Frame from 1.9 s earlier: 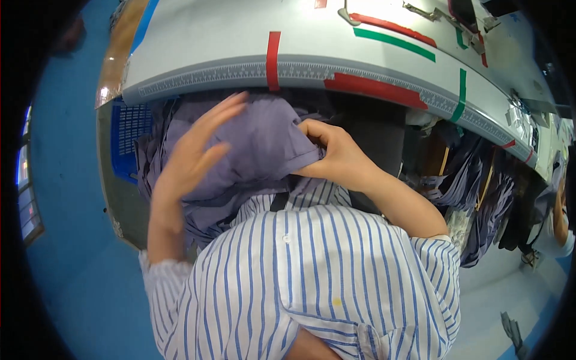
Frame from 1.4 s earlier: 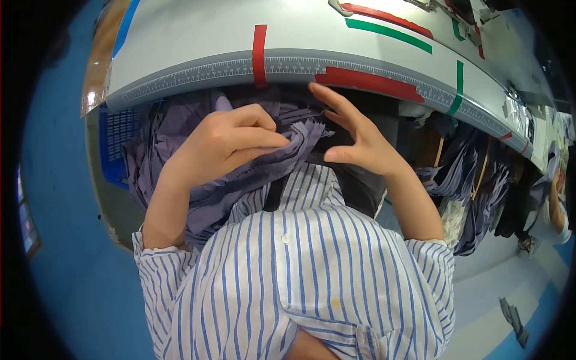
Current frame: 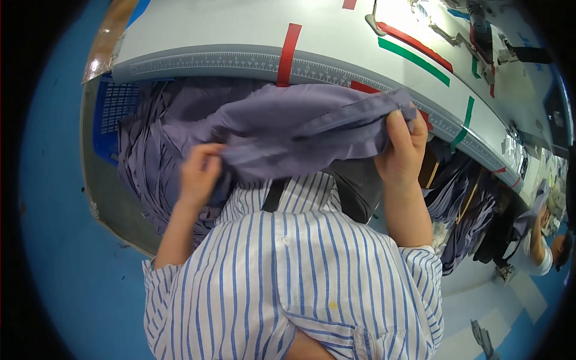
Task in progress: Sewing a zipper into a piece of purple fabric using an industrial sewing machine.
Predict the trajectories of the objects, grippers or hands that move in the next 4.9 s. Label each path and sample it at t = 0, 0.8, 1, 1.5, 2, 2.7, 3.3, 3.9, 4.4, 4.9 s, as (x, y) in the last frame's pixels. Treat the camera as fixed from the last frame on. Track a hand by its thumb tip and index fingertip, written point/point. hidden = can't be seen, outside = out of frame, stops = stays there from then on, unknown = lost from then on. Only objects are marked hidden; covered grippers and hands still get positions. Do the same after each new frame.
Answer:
purple fabric garment: (288, 130) (263, 176) (278, 144) (276, 147) (282, 128) (271, 131) (268, 132) (149, 153) (154, 163) (134, 196)
left hand: (213, 159)/(216, 152) (298, 178)/(294, 164) (278, 192)/(281, 185) (275, 199)/(289, 191) (300, 179)/(313, 165) (297, 190)/(297, 176) (286, 191)/(288, 180) unknown
right hand: (390, 120)/(380, 107) (308, 190)/(306, 176) (307, 191)/(305, 178) (314, 202)/(308, 185) (312, 193)/(319, 184) (308, 196)/(318, 185) (302, 194)/(310, 180) (240, 240)/(233, 220) (204, 236)/(215, 218) (223, 231)/(225, 219)

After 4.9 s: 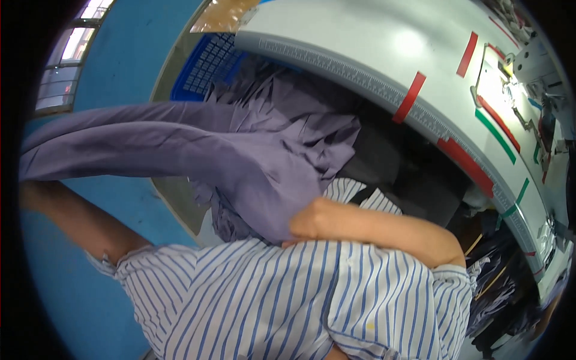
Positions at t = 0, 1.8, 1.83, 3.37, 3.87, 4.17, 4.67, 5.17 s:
purple fabric garment: (220, 153) (431, 118) (437, 118) (439, 121) (440, 121) (451, 111) (452, 113) (452, 100)
right hand: (294, 223)/(300, 213) (459, 179)/(481, 156) (468, 163)/(489, 140) (499, 108)/(499, 113) (501, 110)/(502, 113) (517, 124)/(516, 126) (516, 127)/(515, 129) (448, 228)/(460, 208)

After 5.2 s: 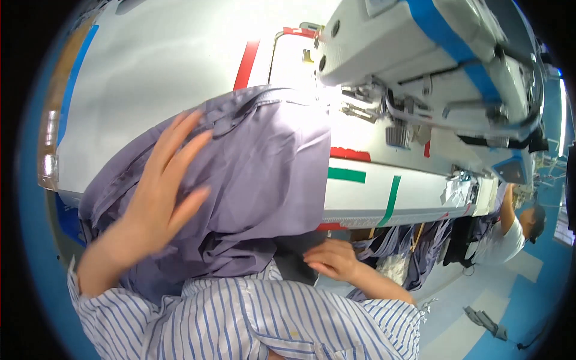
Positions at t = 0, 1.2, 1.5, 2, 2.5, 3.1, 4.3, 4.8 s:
purple fabric garment: (234, 180) (195, 188) (198, 182) (205, 181) (210, 178) (232, 183) (226, 179) (194, 131)
left hand: (207, 189)/(208, 131) (261, 256)/(255, 250) (259, 264)/(256, 259) (276, 276)/(270, 276) (289, 274)/(279, 270) (288, 105)/(300, 82) (293, 82)/(308, 61) (302, 166)/(322, 126)
right hand: (313, 270)/(310, 258) (248, 286)/(258, 279) (262, 236)/(256, 224) (271, 278)/(275, 278) (302, 248)/(297, 235) (296, 253)/(286, 245) (300, 243)/(291, 237) (283, 231)/(272, 224)

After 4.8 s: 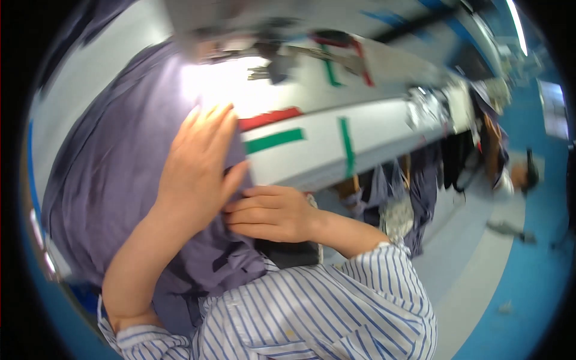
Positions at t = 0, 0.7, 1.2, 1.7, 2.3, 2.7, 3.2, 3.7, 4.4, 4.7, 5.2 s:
purple fabric garment: (140, 171) (147, 180) (147, 180) (147, 180) (178, 196) (179, 192) (187, 208) (186, 197) (165, 182) (163, 183) (131, 229)
small white label: hidden hidden (264, 195) (237, 129) (212, 103) hidden hidden hidden (183, 103) stops
left hand: (235, 159)/(235, 111) (274, 206)/(286, 170) (269, 167)/(273, 176) (236, 140)/(233, 142) (216, 106)/(201, 111) (211, 94)/(197, 102) (203, 129)/(215, 100) (196, 121)/(206, 98) (108, 179)/(82, 150) (104, 174)/(86, 145) (66, 279)/(44, 262)
right hand: (249, 229)/(234, 227) (399, 143)/(403, 141) (272, 161)/(276, 141) (235, 131)/(236, 121) (233, 112)/(231, 97) (252, 113)/(232, 101) (251, 112)/(229, 99) (250, 112)/(236, 102) (242, 148)/(243, 138) (249, 229)/(243, 214) unknown

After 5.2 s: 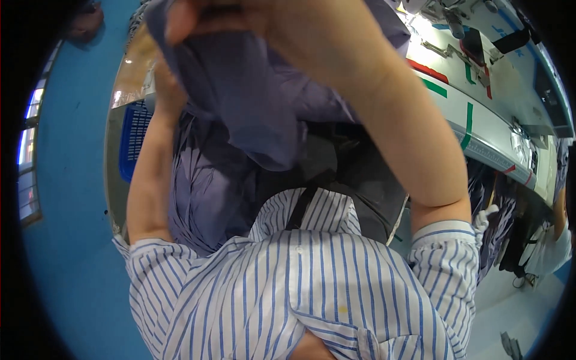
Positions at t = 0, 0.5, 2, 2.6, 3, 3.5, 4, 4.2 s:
purple fabric garment: (261, 90) (266, 128) (254, 97) (267, 110) (272, 117) (308, 115) (339, 99) (340, 98)
left hand: (190, 48)/(183, 24) (214, 224)/(194, 162) (131, 236)/(129, 216) (156, 252)/(155, 245) (157, 277)/(158, 274) (255, 148)/(258, 145) (374, 7)/outside (373, 4)/outside

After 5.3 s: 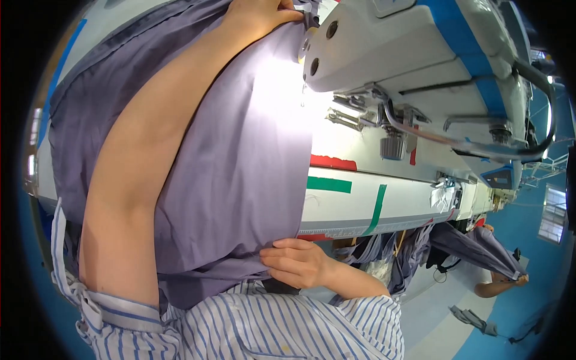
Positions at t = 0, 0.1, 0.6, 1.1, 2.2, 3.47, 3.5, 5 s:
purple fabric garment: (220, 162) (222, 156) (209, 135) (200, 142) (199, 182) (218, 140) (218, 138) (216, 87)
left hand: (298, 16)/(282, 12) (297, 10)/(282, 7) outside outside (223, 159)/(247, 138) (299, 6)/(287, 2) (297, 3)/outside outside
right hand: (276, 271)/(272, 266) (277, 271)/(273, 265) (279, 253)/(284, 251) (283, 248)/(286, 243) (260, 306)/(262, 304) (282, 276)/(278, 266) (283, 275)/(279, 266) (289, 194)/(296, 181)

